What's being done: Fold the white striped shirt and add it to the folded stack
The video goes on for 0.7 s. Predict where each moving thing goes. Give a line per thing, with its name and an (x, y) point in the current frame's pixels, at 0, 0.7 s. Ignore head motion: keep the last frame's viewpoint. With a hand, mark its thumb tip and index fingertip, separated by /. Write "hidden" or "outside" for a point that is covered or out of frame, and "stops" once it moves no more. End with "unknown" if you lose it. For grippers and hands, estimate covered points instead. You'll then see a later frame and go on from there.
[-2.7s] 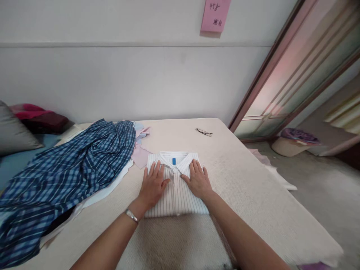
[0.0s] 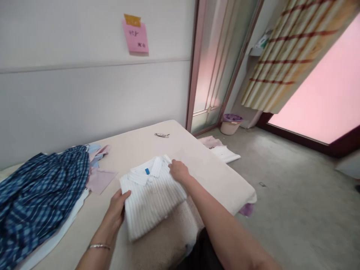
white striped shirt: (153, 195) (202, 177)
left hand: (131, 191)/(132, 187) (186, 175)/(183, 172)
right hand: (170, 165)/(172, 166) (215, 158)/(217, 159)

